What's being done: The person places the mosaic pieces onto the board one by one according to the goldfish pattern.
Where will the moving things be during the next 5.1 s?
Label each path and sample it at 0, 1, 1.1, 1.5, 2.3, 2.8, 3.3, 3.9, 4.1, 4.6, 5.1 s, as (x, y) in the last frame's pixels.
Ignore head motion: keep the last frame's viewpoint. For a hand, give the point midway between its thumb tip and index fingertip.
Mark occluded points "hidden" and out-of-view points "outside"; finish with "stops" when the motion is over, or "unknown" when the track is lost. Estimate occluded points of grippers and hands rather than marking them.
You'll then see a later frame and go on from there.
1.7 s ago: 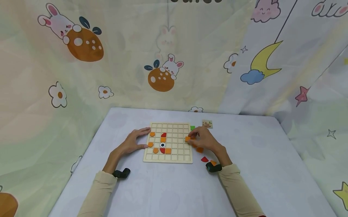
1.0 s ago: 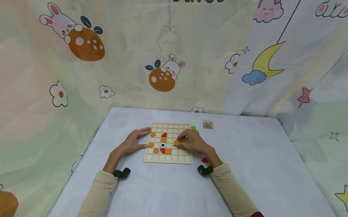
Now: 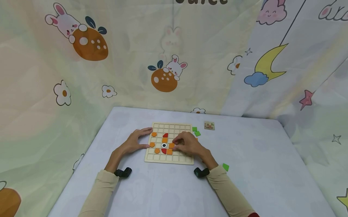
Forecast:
orange square tile: hidden hidden hidden hidden (199, 145) (202, 144) (202, 142) (194, 140) (190, 139) (181, 138) (175, 140)
right hand: (173, 147) (176, 144) (180, 142) (194, 142) (201, 146) (205, 145) (205, 144) (196, 142) (192, 141) (183, 140) (177, 141)

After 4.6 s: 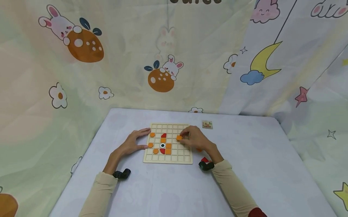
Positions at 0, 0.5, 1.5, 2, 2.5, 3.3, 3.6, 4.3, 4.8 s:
orange square tile: (179, 138) (173, 140) (169, 141) stops
orange square tile: (200, 150) (200, 150) (200, 150) (200, 150) (200, 150) (200, 148) (201, 148) (191, 147) (180, 148)
right hand: (181, 140) (175, 141) (172, 141) (174, 140) (189, 139) (203, 149) (204, 149) (195, 149) (183, 150)

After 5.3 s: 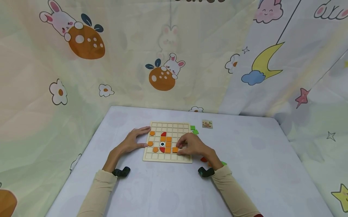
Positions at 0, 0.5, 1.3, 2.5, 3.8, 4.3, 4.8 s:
orange square tile: (194, 138) (194, 138) (194, 138) (194, 140) (177, 145) (176, 145) (175, 145)
right hand: (178, 152) (176, 152) (197, 140) (196, 141) (179, 146) stops

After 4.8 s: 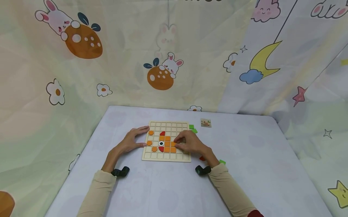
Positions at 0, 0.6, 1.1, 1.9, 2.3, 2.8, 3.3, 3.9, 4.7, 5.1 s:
orange square tile: (210, 162) (210, 162) (210, 162) (211, 162) (211, 160) (206, 152) (196, 146) (185, 141) (179, 139) (176, 139)
right hand: (176, 145) (181, 143) (197, 149) (213, 165) (213, 163) (208, 155) (198, 148) (187, 143) (181, 140) (177, 140)

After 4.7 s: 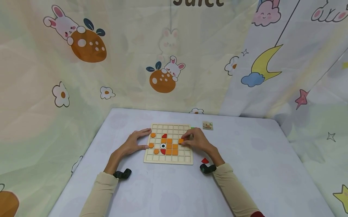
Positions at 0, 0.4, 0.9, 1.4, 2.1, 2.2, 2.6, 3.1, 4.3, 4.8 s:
red quarter-circle tile: (205, 161) (205, 161) (205, 161) (205, 161) (205, 161) (205, 161) (205, 161) (205, 161) (188, 152) (182, 152)
right hand: (182, 142) (179, 142) (177, 142) (177, 142) (185, 143) (188, 145) (201, 157) (207, 163) (189, 153) (183, 152)

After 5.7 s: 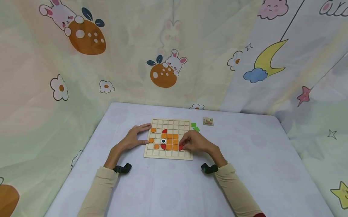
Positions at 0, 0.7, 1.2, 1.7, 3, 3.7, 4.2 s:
green square tile: (196, 129) (196, 129) (196, 131) (197, 131) (187, 132) stops
right hand: (182, 147) (198, 130) (198, 131) (199, 132) (190, 133) (196, 127) (196, 126)

